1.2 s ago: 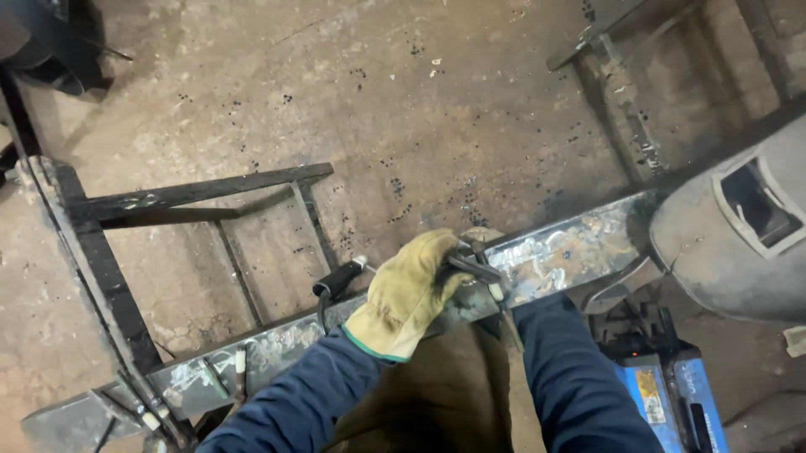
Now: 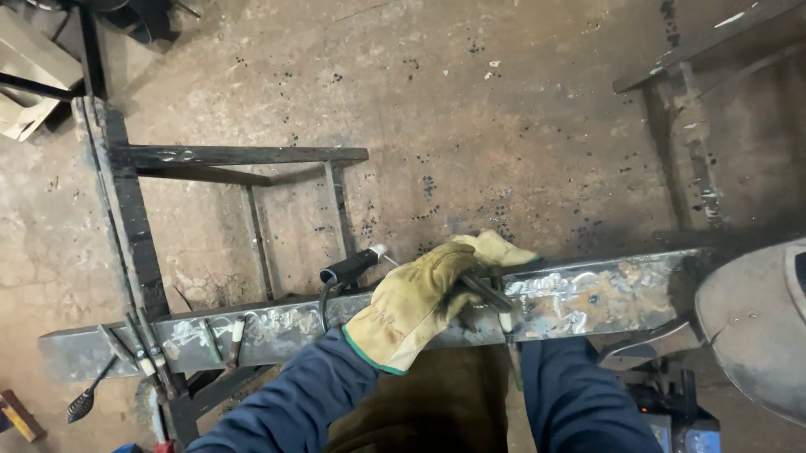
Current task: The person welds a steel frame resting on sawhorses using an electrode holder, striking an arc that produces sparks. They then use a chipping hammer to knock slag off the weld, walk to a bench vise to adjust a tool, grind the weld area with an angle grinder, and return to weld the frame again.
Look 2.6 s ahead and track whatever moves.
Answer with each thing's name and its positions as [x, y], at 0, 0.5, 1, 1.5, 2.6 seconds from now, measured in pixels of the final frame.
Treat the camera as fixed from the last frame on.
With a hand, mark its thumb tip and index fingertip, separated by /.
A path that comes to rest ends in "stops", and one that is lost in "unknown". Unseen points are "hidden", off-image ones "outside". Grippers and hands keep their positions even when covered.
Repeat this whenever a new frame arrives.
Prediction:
metal rod with white band and green tip: [506, 323] [501, 344] outside hidden hidden
short bent dark steel bar: [486, 292] [477, 286] [447, 305] stops
left hand: [468, 300]/[475, 258] [450, 282]/[463, 264] [438, 340]/[445, 278] outside/[464, 424] outside/[526, 442]
right hand: [463, 245]/[459, 238] [514, 335]/[537, 319] [518, 375]/[521, 362] outside/[588, 415] outside/[719, 428]

